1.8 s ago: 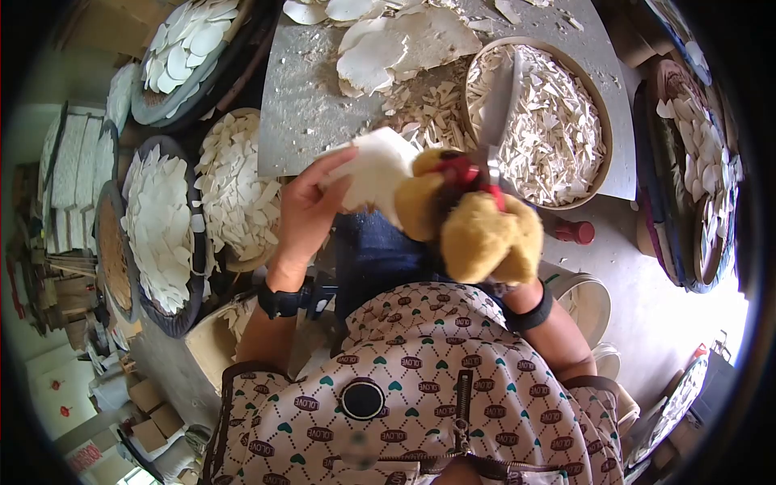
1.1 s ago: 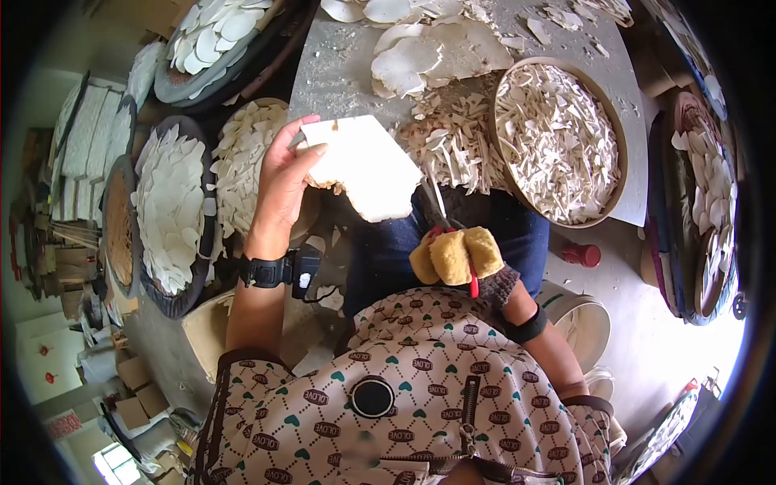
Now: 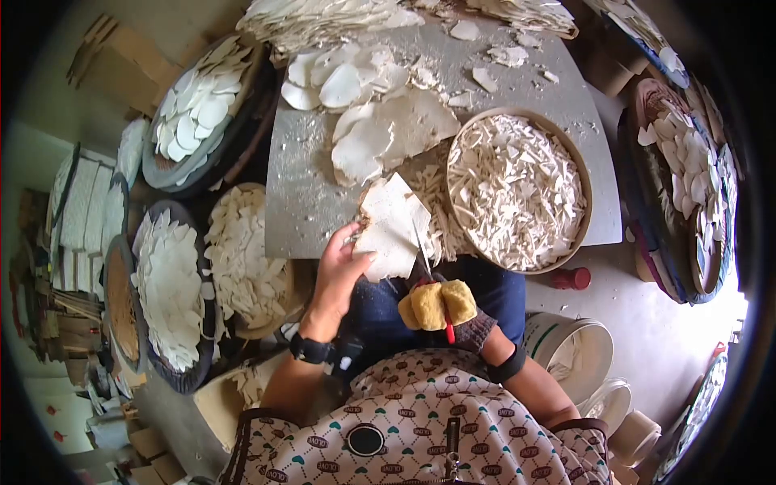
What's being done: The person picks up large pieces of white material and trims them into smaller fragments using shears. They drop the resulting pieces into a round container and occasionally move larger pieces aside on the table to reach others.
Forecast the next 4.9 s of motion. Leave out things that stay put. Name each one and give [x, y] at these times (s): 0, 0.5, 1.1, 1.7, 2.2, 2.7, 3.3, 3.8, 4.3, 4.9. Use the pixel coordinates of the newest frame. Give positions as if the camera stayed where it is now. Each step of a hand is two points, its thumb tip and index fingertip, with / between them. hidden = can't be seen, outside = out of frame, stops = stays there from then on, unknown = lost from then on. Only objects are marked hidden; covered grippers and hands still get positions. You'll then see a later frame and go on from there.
shears with yellow padded red handles: [432, 281] [433, 281] [432, 278] [435, 273] [439, 275] [437, 269] [448, 269] [444, 266] [450, 273] [434, 286]
angular white slice: [392, 227] [401, 217] [404, 214] [405, 210] [413, 215] [412, 212] [411, 229] [410, 238] [398, 229] [388, 246]
left hand: [374, 255]/[362, 223] [386, 238]/[379, 212] [386, 232]/[382, 204] [389, 226]/[382, 198] [393, 230]/[393, 201] [391, 224]/[391, 198] [410, 227]/[408, 199] [409, 235]/[409, 209] [366, 244]/[379, 235] [384, 251]/[364, 223]
right hand: [443, 292]/[425, 288] [439, 297]/[427, 290] [433, 300]/[423, 288] [425, 311]/[426, 299] [427, 313]/[422, 295] [432, 298]/[423, 288] [442, 302]/[434, 286] [437, 295]/[432, 285] [442, 309]/[436, 289] [432, 309]/[424, 298]

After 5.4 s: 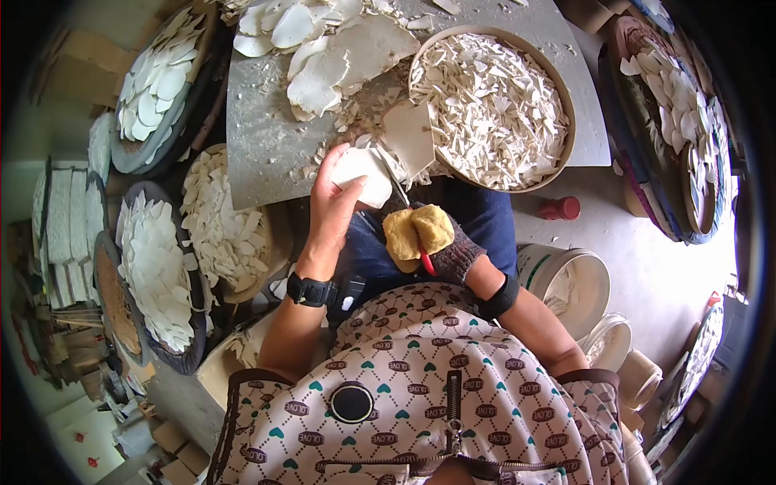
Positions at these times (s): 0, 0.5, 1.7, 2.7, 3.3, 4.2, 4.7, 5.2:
shears with yellow padded red handles: [410, 209] [407, 206] [407, 206] [415, 230] [426, 238] [413, 234] [397, 235] [403, 233]
angular white offcut with brown edge: [409, 136] [409, 136] [409, 136] [409, 136] [413, 141] [288, 205] [264, 215] [224, 325]
left hand: [364, 178]/[349, 147] [357, 180]/[344, 150] [351, 178]/[349, 159] [693, 167]/[687, 83] [397, 124]/[395, 99] [276, 224]/[282, 228] [255, 236]/[261, 226] [247, 322]/[238, 319]
right hand: [399, 247]/[396, 229] [402, 231]/[395, 219] [399, 242]/[395, 228] [414, 254]/[409, 262] [425, 269]/[427, 256] [413, 259]/[409, 255] [400, 268]/[397, 254] [405, 264]/[402, 257]

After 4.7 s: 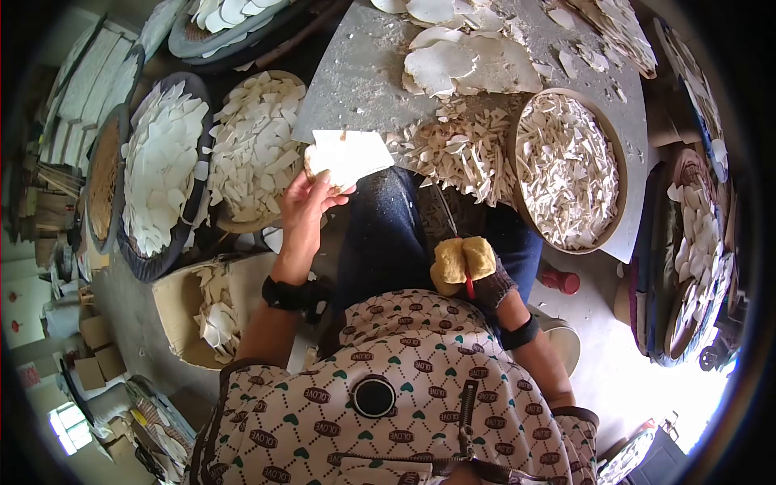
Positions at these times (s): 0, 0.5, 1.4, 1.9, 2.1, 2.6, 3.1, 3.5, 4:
shears with yellow padded red handles: [458, 239] [458, 239] [445, 261] [461, 250] [487, 234] [507, 233] [523, 246] [534, 247] [517, 225]
angular white offcut with brown edge: [348, 158] [218, 250] hidden hidden hidden hidden hidden hidden hidden
rounded white slice: [438, 64] [438, 64] [440, 58] [444, 66] [446, 94] [476, 150] [503, 165] [506, 176] [473, 165]
left hand: [327, 174]/[334, 167] [246, 256]/[236, 249] [441, 82]/[423, 58] [426, 56]/[429, 47] [423, 86]/[433, 79] [478, 156]/[465, 117] [519, 174]/[514, 133] [527, 185]/[529, 141] [472, 179]/[464, 140]
right hand: [448, 270]/[451, 256] [448, 268]/[448, 260] [448, 281]/[445, 262] [461, 262]/[459, 253] [495, 237]/[486, 237] [516, 246]/[504, 233] [519, 261]/[514, 248] [528, 260]/[522, 250] [515, 240]/[511, 225]

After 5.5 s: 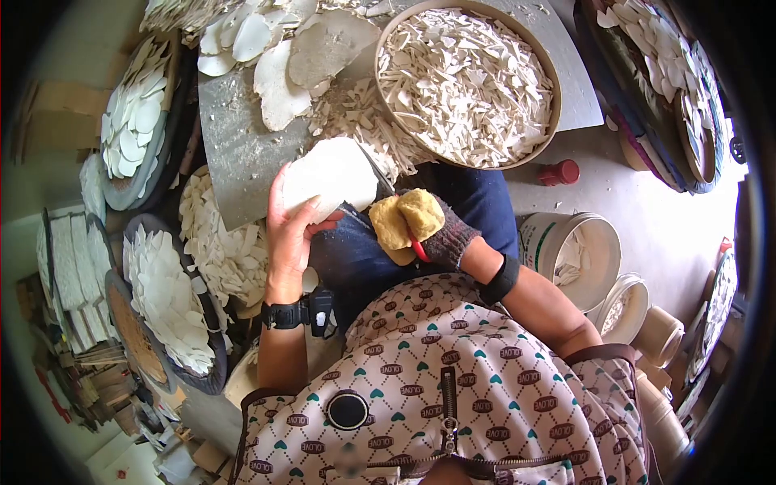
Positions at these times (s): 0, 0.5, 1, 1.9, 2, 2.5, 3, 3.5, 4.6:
shears with yellow padded red handles: [395, 196] [398, 199] [395, 201] [383, 209] [381, 208] [389, 209] [393, 193] [397, 195] [397, 206]
rounded white slice: [330, 179] [321, 172] [327, 174] [292, 166] [295, 166] [306, 169] [340, 182] [331, 179] [320, 173]
left hand: [318, 200]/[294, 166] [305, 181]/[276, 163] [320, 175]/[288, 148] [292, 181]/[298, 173] [296, 183]/[302, 176] [300, 183]/[303, 172] [327, 208]/[320, 187] [332, 201]/[294, 179] [305, 184]/[284, 161]
right hand: [391, 228]/[386, 218] [394, 232]/[386, 221] [400, 224]/[387, 215] [402, 224]/[387, 215] [398, 226]/[382, 214] [400, 223]/[384, 225] [390, 216]/[384, 213] [390, 233]/[385, 217] [402, 245]/[388, 224]

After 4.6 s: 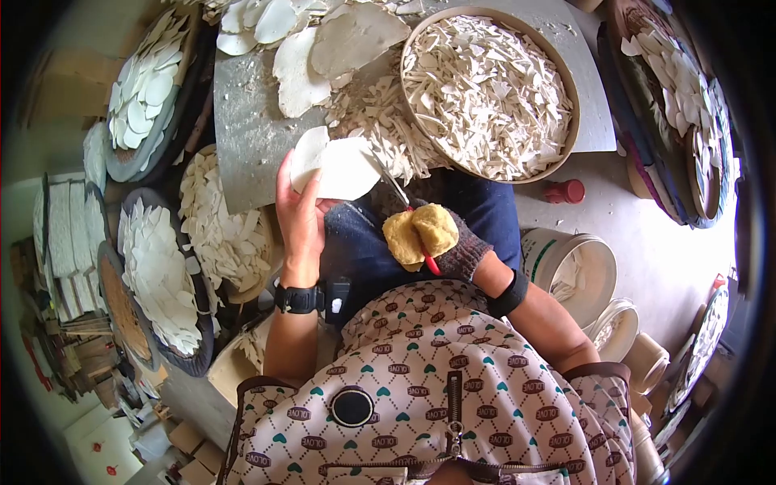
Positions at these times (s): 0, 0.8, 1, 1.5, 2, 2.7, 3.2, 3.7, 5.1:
shears with yellow padded red handles: [410, 209] [406, 211] [412, 208] [414, 194] [412, 209] [431, 214] [428, 214] [425, 205] [407, 201]
rounded white slice: [336, 166] [330, 176] [326, 179] [286, 172] [188, 230] hidden hidden hidden hidden
large white slice with brown spots: [358, 39] [358, 39] [358, 39] [358, 39] [358, 39] [363, 32] [295, 73] [342, 138] [372, 140]
left hand: [320, 176]/[299, 150] [319, 181]/[303, 155] [309, 183]/[296, 158] [276, 218]/[282, 208] [194, 254]/[188, 242] [353, 54]/[348, 35] [250, 86]/[252, 75] [295, 143]/[294, 117] [344, 153]/[326, 117]
right hand: [411, 249]/[399, 226] [408, 232]/[395, 228] [419, 227]/[404, 226] [422, 210]/[408, 202] [426, 227]/[412, 221] [431, 233]/[424, 225] [432, 229]/[422, 225] [450, 217]/[425, 211] [415, 217]/[400, 219]

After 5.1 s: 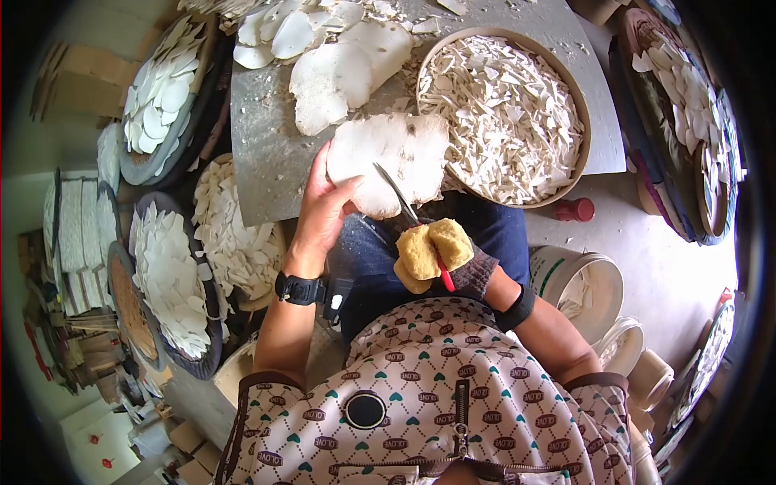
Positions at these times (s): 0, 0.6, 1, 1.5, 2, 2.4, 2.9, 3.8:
large white slice with brown spots: [387, 161] [340, 120] [370, 149] [354, 163] [331, 171] [369, 209] [326, 192] [337, 190]
left hand: [361, 178]/[343, 139] [306, 142]/[308, 134] [348, 172]/[353, 179] [351, 173]/[355, 174] [329, 203]/[329, 184] [360, 238]/[355, 215] [324, 205]/[292, 190] [329, 197]/[302, 178]
right hand: [427, 242]/[413, 242] [425, 238]/[409, 235] [420, 235]/[406, 231] [413, 253]/[403, 241] [413, 238]/[402, 231] [410, 238]/[400, 228] [398, 276]/[396, 250] [405, 258]/[397, 247]

